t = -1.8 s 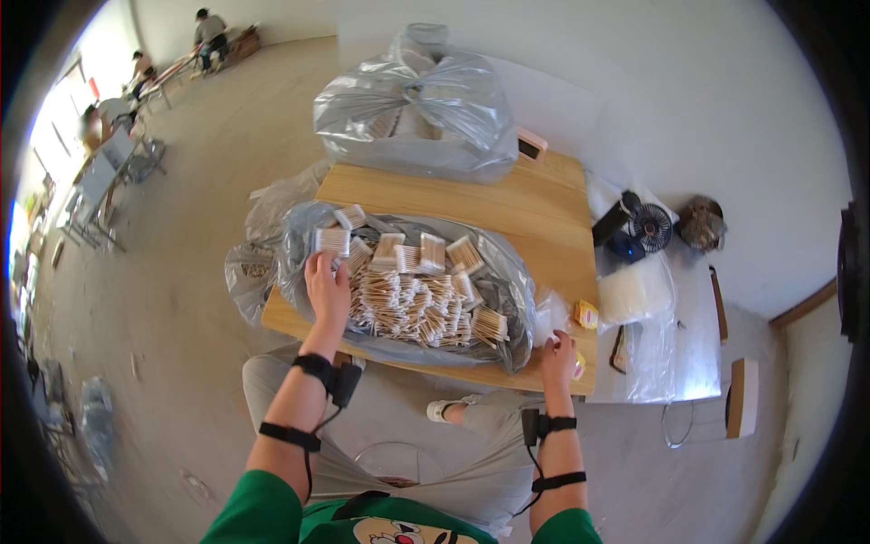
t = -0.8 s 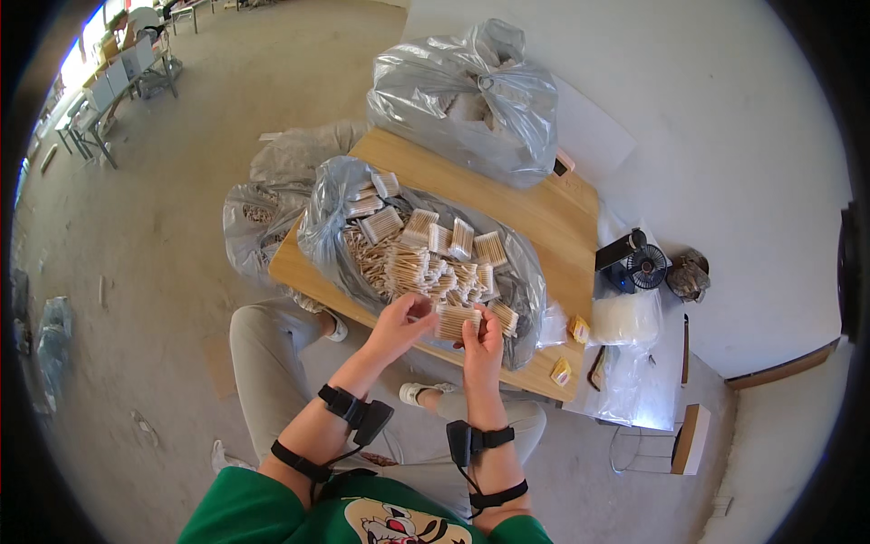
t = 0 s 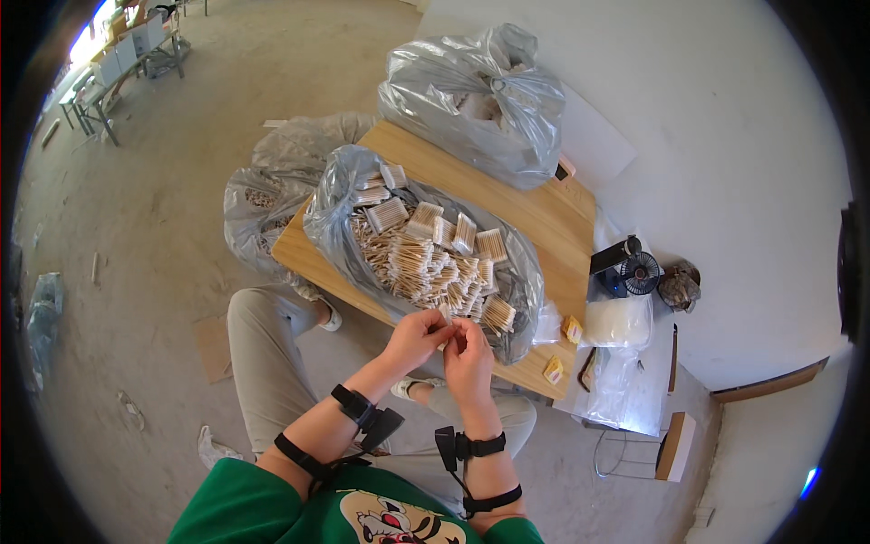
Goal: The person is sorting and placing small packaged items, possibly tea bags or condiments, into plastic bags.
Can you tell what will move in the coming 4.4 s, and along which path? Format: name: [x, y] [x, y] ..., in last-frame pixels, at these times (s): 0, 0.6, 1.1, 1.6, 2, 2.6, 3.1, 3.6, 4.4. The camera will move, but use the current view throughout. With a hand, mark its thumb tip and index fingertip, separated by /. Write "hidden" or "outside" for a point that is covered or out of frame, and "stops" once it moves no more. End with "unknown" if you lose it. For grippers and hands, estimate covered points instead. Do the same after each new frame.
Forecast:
small clear cotton swab packet: [450, 330] [455, 315] [445, 299] [439, 290] [435, 273] [423, 289] [364, 247] [350, 257] [396, 280]
yellow paper label: hidden hidden hidden hidden [435, 276] [427, 290] [404, 244] [475, 303] [552, 367]
left hand: [452, 329]/[443, 335] [450, 325]/[440, 316] [437, 300]/[431, 295] [430, 279]/[428, 279] [418, 250]/[416, 254] [413, 262]/[404, 275] [344, 225]/[343, 237] [323, 239]/[327, 254] [374, 255]/[375, 270]
right hand: [454, 337]/[458, 324] [474, 323]/[476, 315] [479, 303]/[481, 298] [449, 273]/[448, 271] [461, 261]/[462, 259] [450, 272]/[444, 280] [421, 231]/[425, 230] [382, 248]/[388, 240] [564, 363]/[562, 359]

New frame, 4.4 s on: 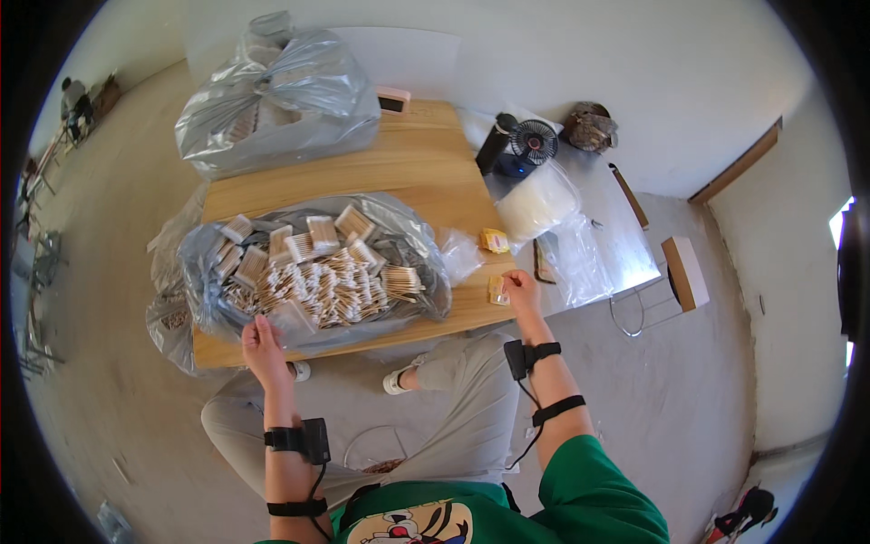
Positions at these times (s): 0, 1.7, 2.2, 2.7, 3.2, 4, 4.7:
small clear cotton swab packet: [291, 321] [441, 242] [441, 242] [436, 241] hidden hidden hidden
left hand: [257, 316]/[268, 327] [273, 321]/[277, 331] [275, 324]/[280, 333] [276, 327]/[280, 334] [285, 296]/[268, 272] [292, 287]/[276, 268] [302, 281]/[285, 263]
right hand: [506, 278]/[502, 276] [446, 253]/[457, 234] [446, 261]/[456, 247] [438, 245]/[444, 223] [438, 263]/[433, 237] [437, 236]/[442, 219] [390, 275]/[391, 247]

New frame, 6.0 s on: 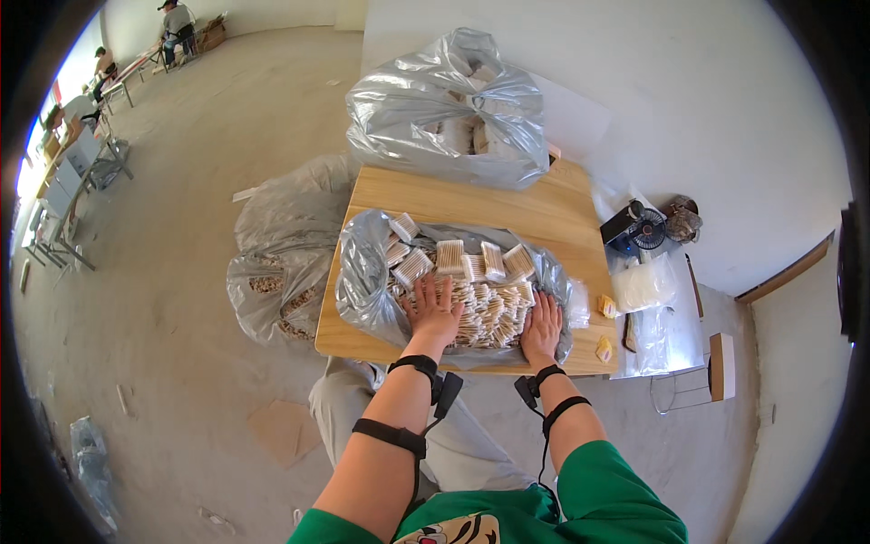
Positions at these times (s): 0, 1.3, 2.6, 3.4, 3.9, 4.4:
small clear cotton swab packet: hidden [521, 290] [497, 301] [498, 298] [489, 293] [484, 306]
right hand: [530, 314]/[539, 294] [524, 297]/[529, 288] [505, 315]/[506, 297] [514, 299]/[519, 288] [505, 297]/[504, 290] [493, 290]/[491, 288]

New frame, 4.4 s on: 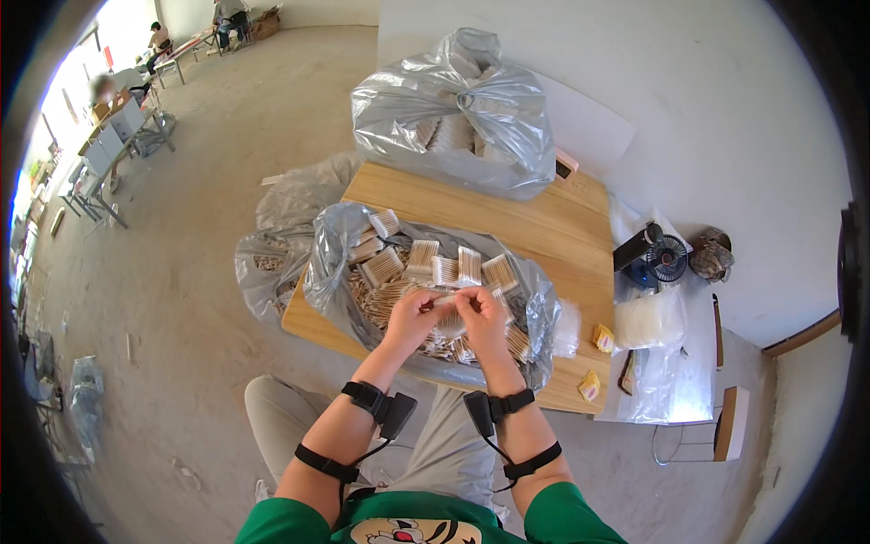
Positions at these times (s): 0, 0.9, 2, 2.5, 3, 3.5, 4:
small clear cotton swab packet: [447, 313] [449, 320] [451, 298] [446, 290] [518, 309] [559, 319] [552, 337]
yellow paper label: hidden hidden hidden [512, 321] [596, 386] stops
left hand: [448, 308]/[443, 300] [436, 298]/[427, 311] [444, 276]/[433, 279] [432, 267]/[422, 275] [522, 295]/[523, 294] [553, 306]/[555, 305] [564, 333]/[572, 311]
right hand: [458, 297]/[458, 296] [472, 307]/[468, 311] [473, 296]/[463, 296] [499, 322]/[502, 317] [588, 394]/[587, 390] stops

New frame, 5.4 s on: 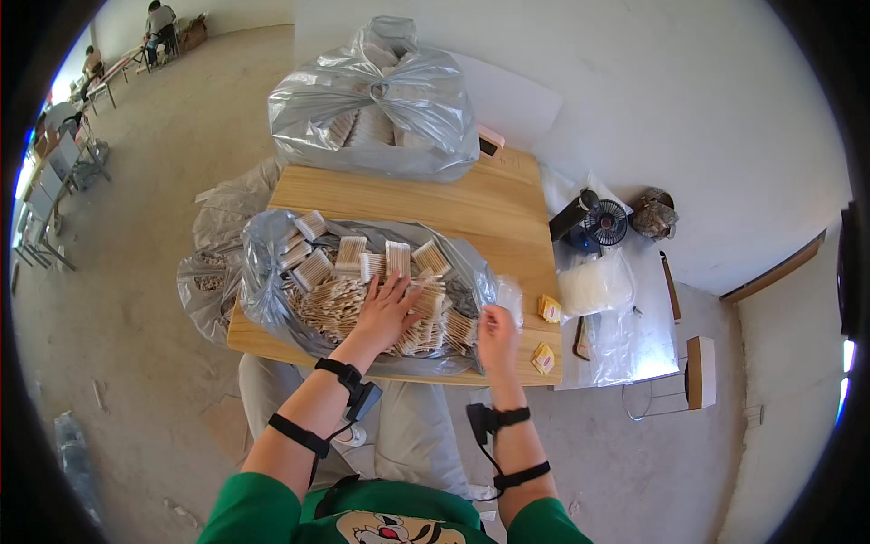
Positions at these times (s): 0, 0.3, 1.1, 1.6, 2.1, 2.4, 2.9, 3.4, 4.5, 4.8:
small clear cotton swab packet: [428, 298] [437, 301] [439, 311] [436, 324] [433, 322] [430, 328] [424, 300] [421, 304] [418, 305] [397, 299]
yellow paper label: hidden hidden hidden hidden hidden hidden [422, 300] hidden [426, 306] [403, 300]
left hand: [418, 316]/[420, 285] [420, 323]/[421, 292] [421, 311]/[417, 307] [428, 316]/[428, 320] [428, 328]/[423, 332] [423, 332]/[416, 332] [409, 303]/[404, 301] [413, 299]/[406, 299] [396, 291]/[391, 295] [376, 282]/[372, 287]
right hand: [485, 319]/[486, 309] [452, 300]/[453, 291] [459, 318]/[458, 300] [444, 326]/[446, 311] [445, 326]/[445, 309] [440, 321]/[439, 308] [452, 312]/[451, 299] [431, 293]/[431, 290] [451, 293]/[451, 304] [455, 293]/[460, 294]

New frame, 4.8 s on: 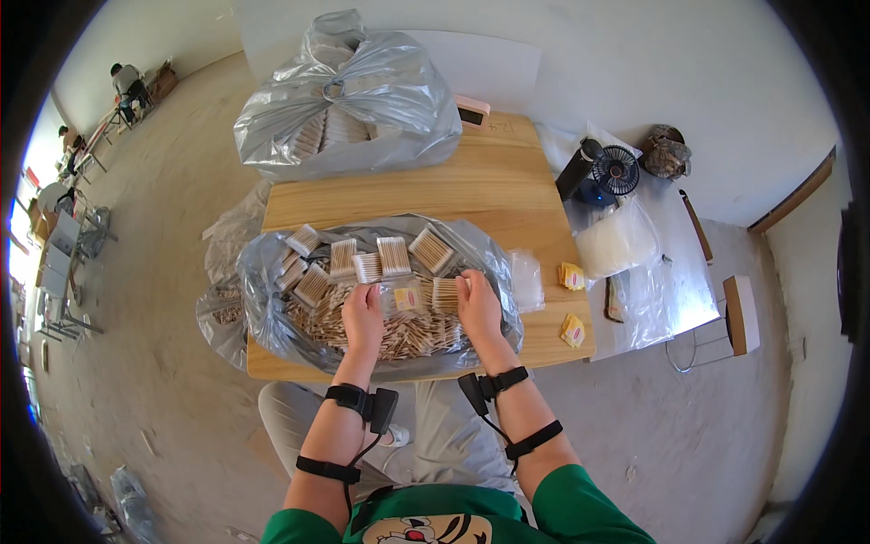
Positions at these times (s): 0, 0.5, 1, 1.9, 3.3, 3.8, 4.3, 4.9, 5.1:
small clear cotton swab packet: [401, 298] [390, 291] [352, 288] [529, 293] [527, 276] hidden hidden hidden hidden
yellow paper label: [406, 298] [415, 295] [435, 295] hidden [573, 330] stops
left hand: [376, 285]/[373, 291] [369, 282]/[367, 281] [324, 279]/[324, 283] [521, 281]/[520, 281] [470, 350]/[474, 293] [462, 298]/[463, 274] [457, 299]/[461, 266] [430, 279]/[441, 262] [425, 254]/[435, 238]
right hand: [461, 280]/[467, 280] [427, 299]/[425, 285] [435, 300]/[438, 288] [558, 301]/[562, 289] [491, 285]/[492, 275] [527, 236]/[523, 237] [519, 281]/[535, 264] [537, 295]/[548, 279] [483, 322]/[484, 309]

